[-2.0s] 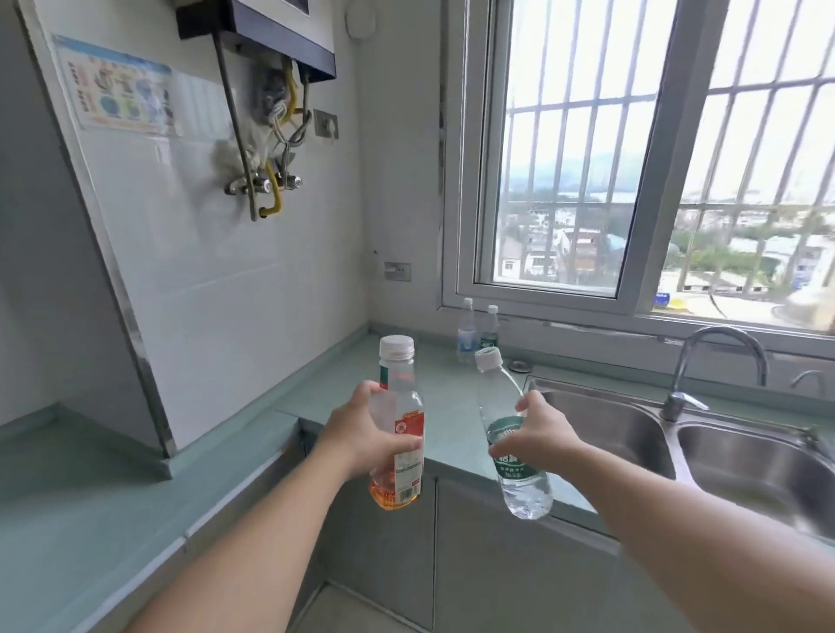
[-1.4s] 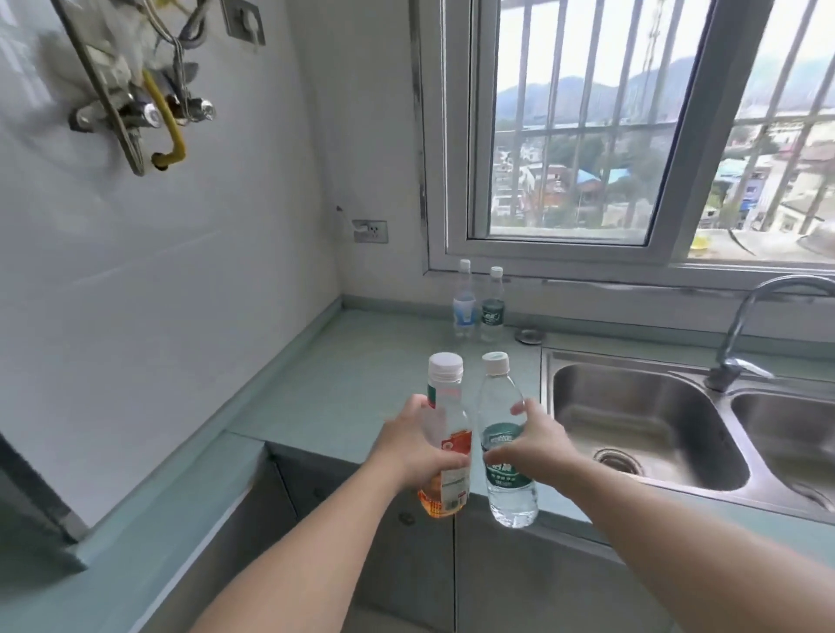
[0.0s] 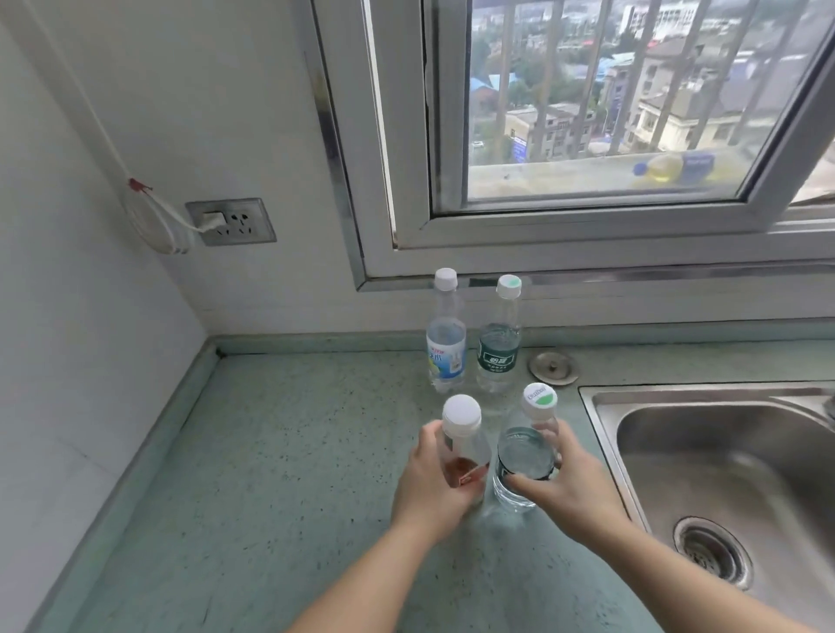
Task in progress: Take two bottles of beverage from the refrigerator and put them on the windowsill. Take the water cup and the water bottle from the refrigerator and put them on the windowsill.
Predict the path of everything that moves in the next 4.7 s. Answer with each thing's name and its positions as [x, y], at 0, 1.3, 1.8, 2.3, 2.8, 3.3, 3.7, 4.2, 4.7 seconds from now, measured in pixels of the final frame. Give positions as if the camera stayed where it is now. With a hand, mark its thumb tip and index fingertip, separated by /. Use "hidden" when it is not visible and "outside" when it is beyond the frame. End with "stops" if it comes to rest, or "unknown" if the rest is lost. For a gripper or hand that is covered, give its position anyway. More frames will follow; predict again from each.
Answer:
orange-label tea bottle: [463, 450] [448, 379] [452, 391] [452, 391] [452, 391] hidden hidden hidden hidden
white-capped water bottle with green label: [527, 450] [501, 366] [504, 376] [504, 376] [504, 376] hidden hidden hidden hidden
left hand: [492, 477]/[452, 428] [471, 397]/[436, 357] [459, 412]/[407, 358] [501, 346]/[483, 322] outside/[803, 402] unknown
right hand: [503, 484]/[524, 435] [481, 394]/[507, 356] [504, 411]/[533, 363] [576, 352]/[621, 307] outside unknown

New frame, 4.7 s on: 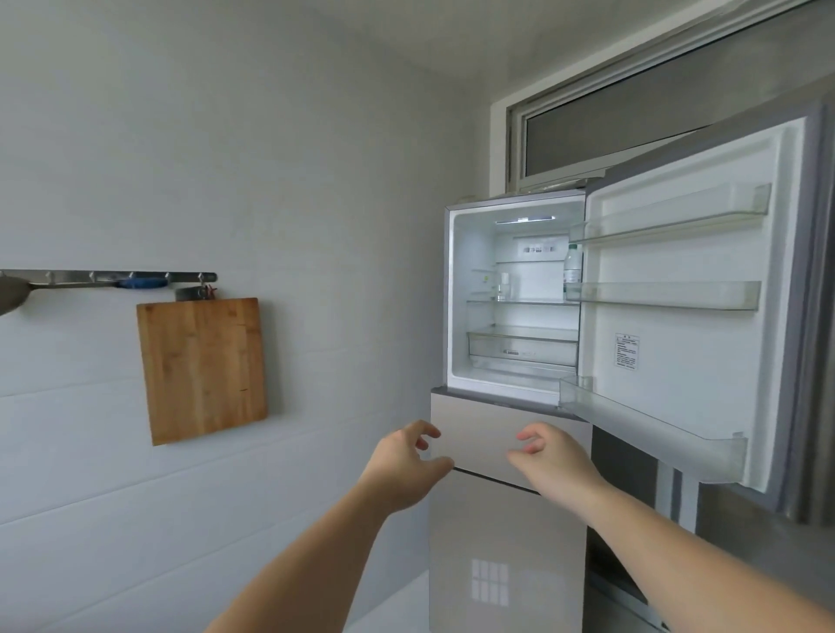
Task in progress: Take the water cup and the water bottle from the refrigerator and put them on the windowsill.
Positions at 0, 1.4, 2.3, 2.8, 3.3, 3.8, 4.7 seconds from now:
green-capped water bottle: [573, 273] [573, 273] [573, 273] [572, 273] [570, 273] [532, 273] [532, 273]
left hand: [449, 455]/[440, 433] [477, 331]/[474, 325] [508, 282]/[505, 276] [503, 279]/[499, 281] [507, 282]/[498, 277] [505, 282]/[491, 274] [518, 284]/[508, 284]
right hand: [509, 451]/[514, 438] [490, 332]/[495, 329] [542, 277]/[549, 276] [559, 274]/[576, 268] [556, 274]/[575, 268] [523, 275]/[532, 273] [523, 275]/[531, 274]

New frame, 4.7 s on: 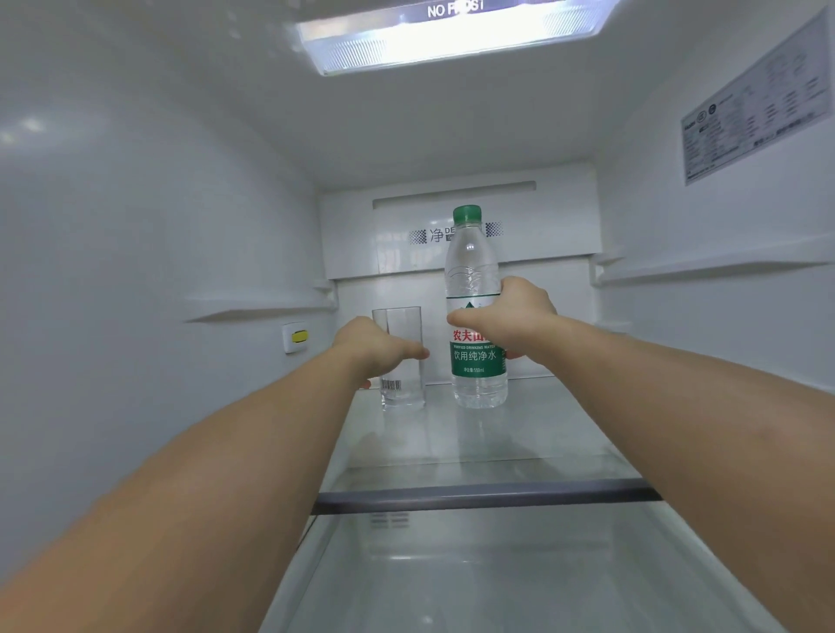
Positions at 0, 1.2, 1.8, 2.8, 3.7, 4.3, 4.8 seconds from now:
clear drinking glass: [399, 358] [370, 381] hidden hidden hidden hidden hidden
green-capped water bottle: [475, 307] [588, 298] hidden hidden hidden hidden hidden
left hand: [430, 348]/[393, 351] [448, 347]/[349, 299] unknown
right hand: [450, 316]/[473, 309] [507, 356]/[601, 284] unknown

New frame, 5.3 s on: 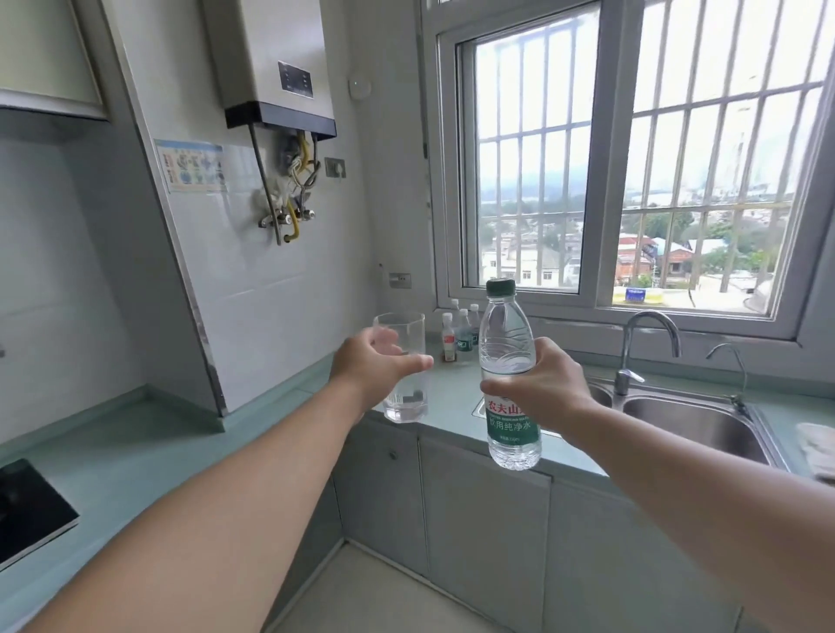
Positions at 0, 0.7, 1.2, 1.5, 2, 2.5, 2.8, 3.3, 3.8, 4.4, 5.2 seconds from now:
clear drinking glass: [402, 367] [409, 332] [385, 332] [394, 338] [413, 344] [409, 339] [411, 341] [421, 349] [426, 344] stops
green-capped water bottle: [509, 375] [483, 329] [443, 323] [444, 335] [442, 347] [429, 344] [435, 344] [443, 340] [446, 337] [446, 335] [441, 330]
left hand: [432, 356]/[399, 335] [428, 326]/[404, 314] [402, 332]/[389, 325] [409, 340]/[396, 335] [426, 350]/[415, 346] [420, 348]/[414, 342] [420, 350]/[416, 344] [427, 358]/[427, 350] [433, 354]/[431, 346] [437, 354]/[434, 346] [423, 324]/[416, 314]
right hand: [483, 383]/[509, 357] [465, 335]/[486, 321] [434, 328]/[452, 320] [434, 337]/[449, 333] [433, 353]/[445, 348] [422, 351]/[434, 342] [427, 351]/[441, 342] [435, 349]/[450, 339] [438, 345]/[453, 336] [439, 345]/[452, 333] [436, 321]/[460, 314]

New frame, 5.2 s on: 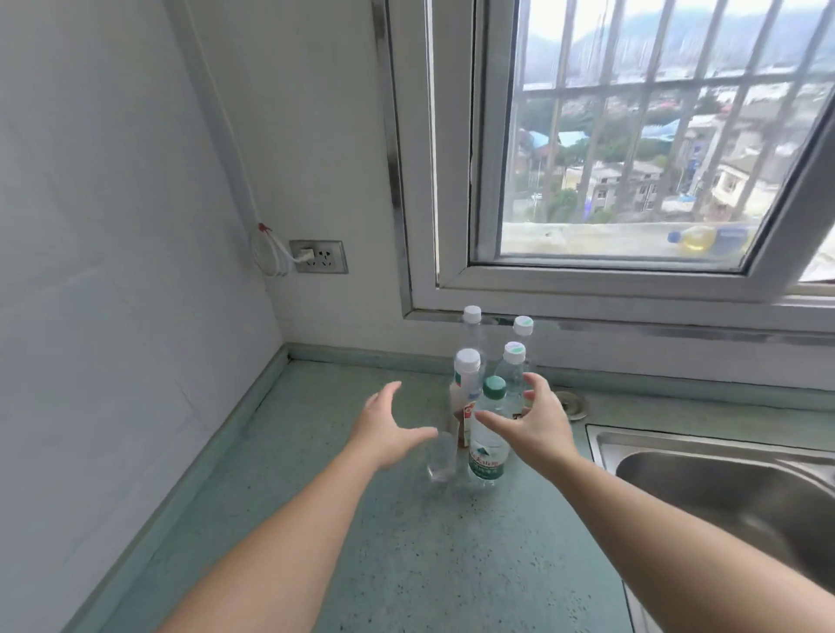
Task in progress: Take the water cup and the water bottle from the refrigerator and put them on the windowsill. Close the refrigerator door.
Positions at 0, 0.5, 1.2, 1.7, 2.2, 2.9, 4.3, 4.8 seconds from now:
left hand: [435, 426]/[399, 380] [487, 325]/[481, 325] outside unknown
right hand: [475, 414]/[521, 372] [595, 346]/[611, 326] outside unknown

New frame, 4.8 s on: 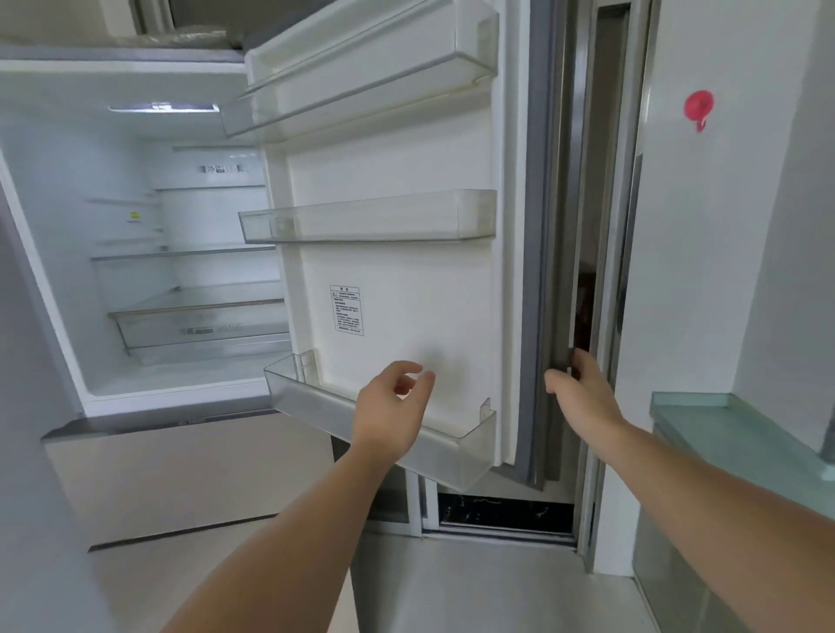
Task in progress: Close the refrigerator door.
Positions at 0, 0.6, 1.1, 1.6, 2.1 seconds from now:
upper refrigerator door: [411, 235] [378, 240] [158, 250] outside outside
left hand: [428, 371]/[426, 369] [310, 411]/[309, 405] outside outside outside
right hand: [546, 377]/[562, 344] [522, 399]/[538, 369] [290, 509]/[314, 456] outside [20, 525]/[82, 469]

